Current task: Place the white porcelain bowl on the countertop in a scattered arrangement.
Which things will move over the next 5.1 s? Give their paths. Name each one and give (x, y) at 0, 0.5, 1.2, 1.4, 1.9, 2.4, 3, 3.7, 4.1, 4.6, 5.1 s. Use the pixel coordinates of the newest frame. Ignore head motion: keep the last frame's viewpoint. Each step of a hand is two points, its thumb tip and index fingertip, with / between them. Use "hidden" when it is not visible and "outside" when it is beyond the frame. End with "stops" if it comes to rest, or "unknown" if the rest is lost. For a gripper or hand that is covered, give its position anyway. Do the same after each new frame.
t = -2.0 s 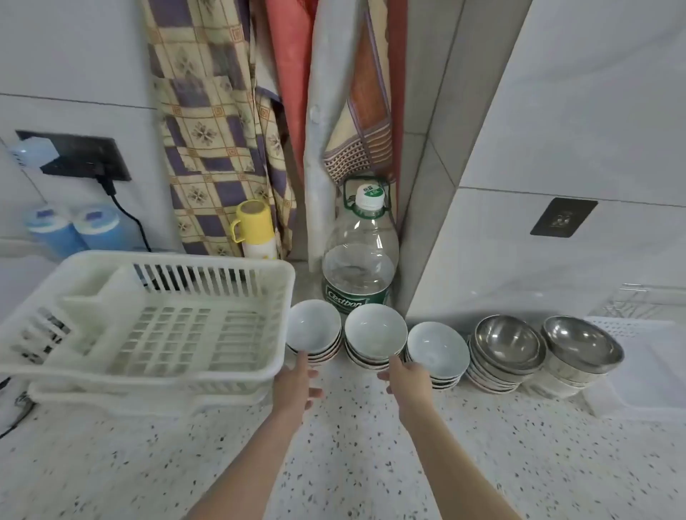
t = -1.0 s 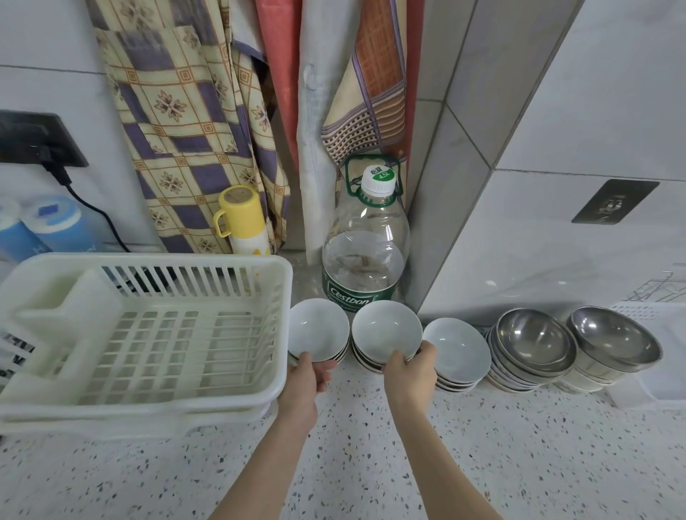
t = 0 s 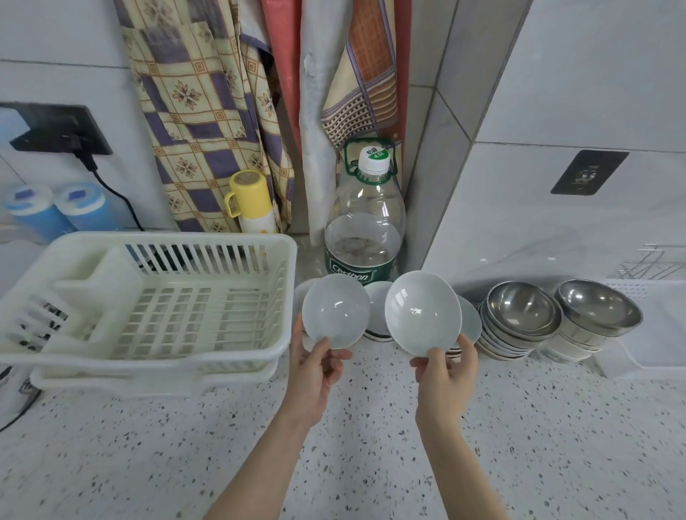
white porcelain bowl: (336, 310) (313, 382) (314, 376) (314, 377) (314, 374) (315, 374) (315, 374) (325, 376) stops
white porcelain bowl: (423, 313) (419, 383) (390, 379) (389, 378) (387, 380) (385, 380) stops
white porcelain bowl: hidden (384, 307) (384, 307) (384, 307) (384, 307) (384, 307) (384, 307) (384, 307) (384, 307) (382, 307) (395, 295)
left hand: (331, 337)/(312, 306) (299, 411)/(281, 372) (299, 402)/(285, 368) (299, 401)/(286, 366) (304, 395)/(289, 366) (307, 397)/(290, 372) (308, 394)/(288, 368) (312, 322)/(304, 333) (313, 325)/(298, 312) (313, 330)/(314, 318) (320, 338)/(320, 324)
right hand: (434, 354)/(451, 330) (438, 418)/(450, 394) (410, 406)/(421, 383) (408, 407)/(419, 384) (404, 411)/(417, 387) (394, 413)/(410, 391) (401, 403)/(414, 390) (402, 326)/(396, 348) (405, 326)/(403, 341) (407, 323)/(403, 330) (423, 317)/(414, 325)

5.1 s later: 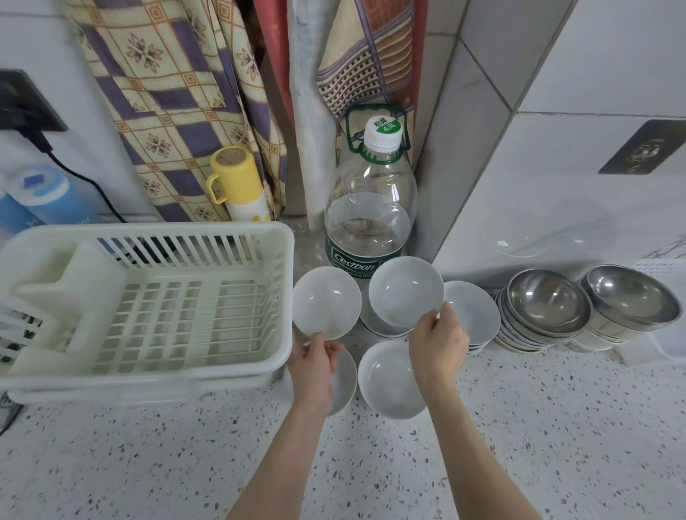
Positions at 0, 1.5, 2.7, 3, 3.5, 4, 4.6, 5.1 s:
white porcelain bowl: (326, 302) (222, 502) (160, 430) (163, 425) (167, 420) (166, 424) (153, 431) (153, 431)
white porcelain bowl: (406, 292) (358, 462) (238, 430) stops
left hand: (324, 340)/(323, 325) outside (136, 469)/(117, 426) (139, 462)/(122, 419) (138, 464)/(126, 417) (136, 470)/(120, 428) (139, 447)/(133, 444) (331, 337)/(315, 332)
right hand: (438, 315)/(428, 326) (396, 497)/(382, 468) (268, 454)/(269, 436) (270, 457)/(273, 434) (270, 450)/(280, 424) (269, 448)/(279, 423) (319, 433)/(305, 431) (424, 347)/(412, 361)

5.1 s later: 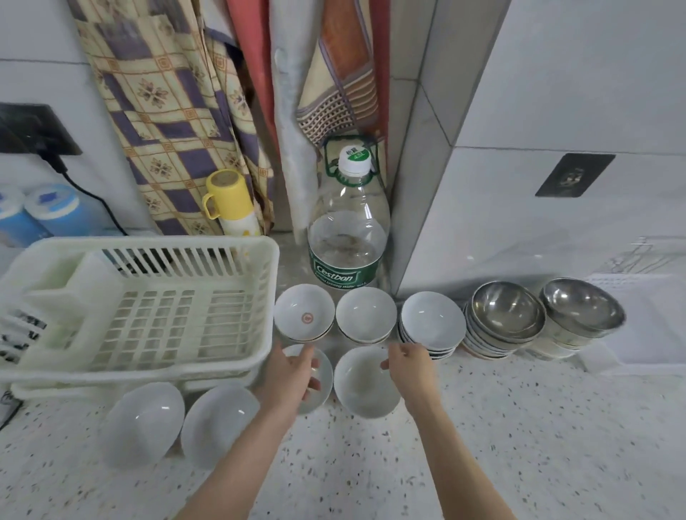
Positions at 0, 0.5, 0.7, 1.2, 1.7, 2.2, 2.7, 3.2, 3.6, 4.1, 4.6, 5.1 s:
white porcelain bowl with red emblem: (303, 312) (304, 311) (304, 311) (305, 306) (320, 328) (309, 442) (290, 467) stops
white porcelain bowl: (366, 313) (366, 314) (366, 314) (367, 316) (394, 336) (400, 435) (381, 468) (376, 466) stops
left hand: (308, 341)/(295, 337) (302, 328)/(297, 324) (300, 342)/(289, 315) (306, 334)/(298, 313) (317, 356)/(300, 318) (296, 473)/(279, 419) (277, 498)/(265, 446) (280, 498)/(264, 450) (280, 496)/(263, 453) (286, 496)/(268, 457) stops
right hand: (394, 351)/(384, 364) (380, 332)/(372, 345) (380, 340)/(375, 344) (382, 345)/(372, 339) (408, 374)/(396, 369) (418, 479)/(403, 465) (405, 503)/(392, 489) (400, 501)/(389, 485) (396, 501)/(388, 482) (397, 501)/(386, 485) (391, 498)/(412, 475) (374, 512)/(402, 484)

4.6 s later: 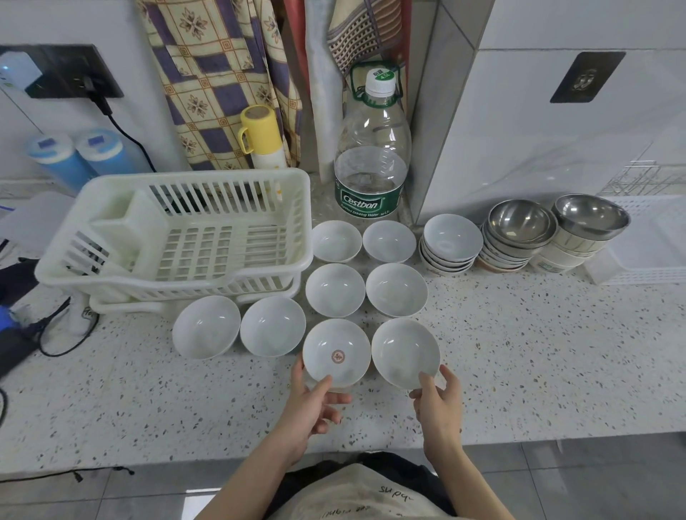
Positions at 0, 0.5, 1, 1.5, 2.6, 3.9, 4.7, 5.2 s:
white porcelain bowl: (452, 237) (452, 237) (452, 237) (452, 237) (448, 239) (412, 263) (416, 293) (412, 320)
white porcelain bowl: hidden hidden hidden hidden hidden (451, 242) (475, 308) (469, 305)
left hand: (331, 375)/(311, 349) (333, 379)/(311, 349) (337, 379)/(310, 350) (352, 414)/(350, 413) (431, 257)/(428, 236) (408, 289)/(395, 262) (416, 320)/(396, 295) (413, 349)/(394, 321)
right hand: (422, 374)/(439, 361) (409, 385)/(431, 366) (410, 383)/(427, 368) (458, 368)/(459, 360) (512, 300)/(501, 297) (470, 261)/(460, 265) (501, 321)/(490, 308) (492, 317)/(481, 305)

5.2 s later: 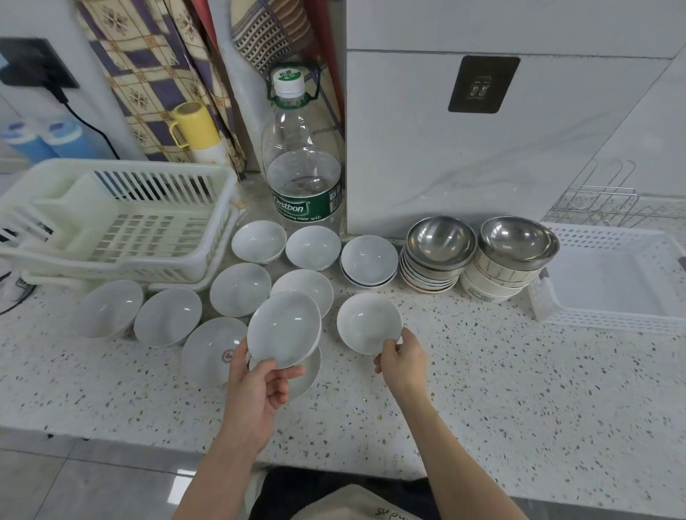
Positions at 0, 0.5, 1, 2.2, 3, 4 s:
white porcelain bowl: (284, 329) (286, 347) (324, 368) (361, 386) (361, 387) (360, 393)
left hand: (278, 359)/(267, 327) (274, 379)/(268, 346) (297, 394)/(294, 351) (336, 396)/(334, 351) unknown
right hand: (392, 339)/(389, 325) (390, 332)/(394, 318) (399, 335)/(392, 333) (394, 396)/(385, 374) (390, 393)/(385, 374) (401, 291)/(392, 291)

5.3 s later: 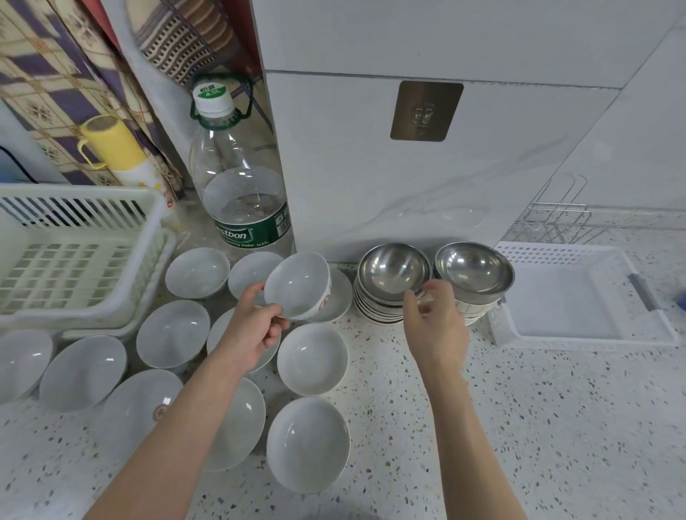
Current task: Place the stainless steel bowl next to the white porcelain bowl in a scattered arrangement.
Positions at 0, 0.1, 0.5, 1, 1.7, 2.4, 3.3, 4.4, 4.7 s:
white porcelain bowl: (297, 285) (300, 291) (287, 307) (269, 346) (287, 405) (330, 411) (408, 458) (396, 450) (398, 450)
stainless steel bowl: (393, 271) (393, 271) (393, 273) (408, 290) (393, 375) (385, 363) stops
left hand: (278, 313)/(276, 284) (280, 318)/(278, 287) (269, 336)/(263, 299) (253, 374)/(253, 336) (263, 425)/(261, 380) (300, 434)/(297, 390) (414, 488)/(387, 418) (396, 498)/(346, 402) (397, 501)/(345, 401)
right hand: (411, 291)/(420, 286) (412, 288)/(427, 292) (424, 293)/(420, 302) (435, 328)/(433, 310) (417, 402)/(421, 389) (405, 386)/(414, 381) (439, 468)/(423, 444) (422, 458)/(410, 429) (417, 444)/(410, 431)

